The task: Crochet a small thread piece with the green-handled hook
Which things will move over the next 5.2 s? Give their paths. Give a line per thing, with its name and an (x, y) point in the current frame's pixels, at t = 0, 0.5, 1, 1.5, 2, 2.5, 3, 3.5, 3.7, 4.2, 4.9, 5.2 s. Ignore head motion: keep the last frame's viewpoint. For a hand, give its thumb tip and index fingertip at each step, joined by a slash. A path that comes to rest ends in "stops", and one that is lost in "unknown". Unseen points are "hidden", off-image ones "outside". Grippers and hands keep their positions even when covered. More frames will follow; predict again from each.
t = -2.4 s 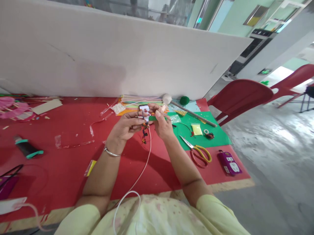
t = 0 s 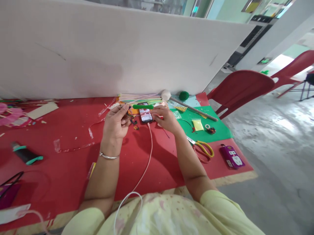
multicolored crochet thread piece: (134, 121) (133, 120) (131, 120) (130, 119) (128, 117) stops
right hand: (153, 116)/(148, 114) (151, 125)/(147, 122) (151, 119)/(151, 113) (166, 115)/(165, 114) (153, 117)/(152, 111) (166, 113)/(165, 107) (168, 115)/(170, 111) (153, 117)/(148, 113) (152, 117)/(148, 113) (151, 117)/(148, 114) (154, 117)/(149, 112) (156, 116)/(153, 112)

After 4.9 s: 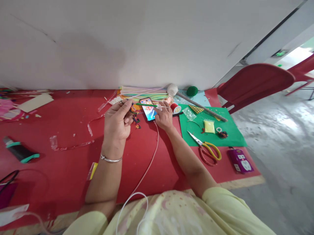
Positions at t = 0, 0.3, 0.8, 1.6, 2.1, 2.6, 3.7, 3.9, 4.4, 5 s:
green-handled crochet hook: (147, 105) (146, 105) (145, 103) (143, 88) (144, 90) (146, 91) stops
multicolored crochet thread piece: (135, 118) (135, 117) (134, 116) (134, 105) (136, 105) stops
left hand: (132, 100)/(130, 103) (131, 101)/(129, 104) (130, 100)/(129, 101) (129, 84)/(127, 88) (133, 86)/(130, 89) stops
right hand: (158, 114)/(154, 109) (161, 113)/(158, 109) (160, 113)/(157, 108) (159, 107)/(154, 101) (159, 110)/(152, 107) (158, 111)/(152, 108) stops

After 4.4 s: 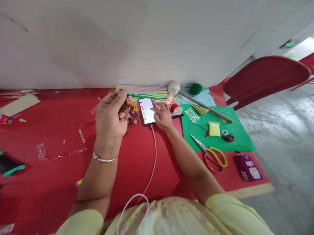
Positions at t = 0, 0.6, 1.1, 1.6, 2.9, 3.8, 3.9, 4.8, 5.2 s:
right hand: (156, 114)/(150, 110) (158, 115)/(151, 109) (158, 117)/(151, 115) (157, 118)/(150, 115) (156, 110)/(148, 107) (159, 118)/(152, 116) (159, 118)/(151, 116) (158, 109)/(152, 103) (155, 104)/(150, 101)

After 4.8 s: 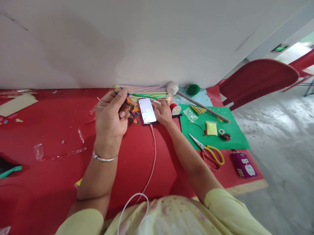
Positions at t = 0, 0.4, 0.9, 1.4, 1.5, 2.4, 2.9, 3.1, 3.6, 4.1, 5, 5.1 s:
right hand: (157, 109)/(151, 103) (154, 104)/(150, 102) (155, 105)/(150, 101) (158, 116)/(151, 111) (158, 116)/(151, 112) (156, 118)/(149, 114) (159, 119)/(151, 116) (159, 117)/(152, 111) stops

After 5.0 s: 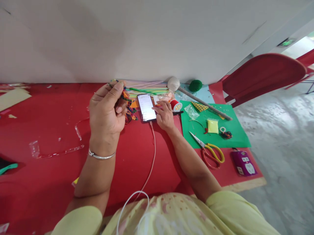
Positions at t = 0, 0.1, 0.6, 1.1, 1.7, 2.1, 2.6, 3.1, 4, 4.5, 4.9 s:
left hand: (124, 80)/(123, 87) (124, 82)/(123, 87) (126, 82)/(123, 87) (126, 81)/(123, 87) (125, 81)/(124, 87) (126, 82)/(123, 87) (124, 82)/(121, 87) (120, 81)/(122, 85) (124, 82)/(123, 87) (120, 80)/(118, 88) (117, 78)/(117, 84)
right hand: (159, 114)/(152, 109) (159, 114)/(152, 109) (158, 114)/(151, 110) (158, 114)/(151, 109) (159, 114)/(152, 108) (155, 111)/(152, 106) (159, 117)/(153, 114) (158, 120)/(152, 116) (155, 114)/(151, 107) (155, 107)/(148, 102) (148, 103)/(141, 97)

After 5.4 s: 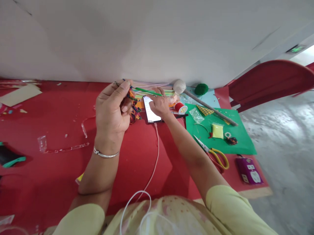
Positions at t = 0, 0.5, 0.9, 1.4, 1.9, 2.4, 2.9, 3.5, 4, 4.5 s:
green-handled crochet hook: (148, 91) (147, 91) (147, 91) (147, 91) (150, 93) (150, 93) (151, 93) (156, 97) stops
multicolored crochet thread piece: (135, 107) (135, 107) (135, 108) (134, 107) (138, 109) (137, 108) (138, 109) (142, 113) stops
left hand: (130, 79)/(129, 86) (131, 79)/(129, 87) (130, 80)/(128, 86) (128, 78)/(127, 86) (133, 81)/(131, 87) (133, 81)/(131, 86) (132, 81)/(130, 87) (138, 86)/(134, 92) (134, 84)/(131, 90) (135, 85)/(132, 90)
right hand: (152, 102)/(147, 97) (150, 103)/(145, 97) (150, 103)/(145, 97) (158, 105)/(151, 99) (164, 126)/(156, 124) (161, 112)/(157, 105) (146, 115)/(158, 101) (151, 116)/(156, 108) (150, 117)/(154, 109) (148, 116)/(153, 107)

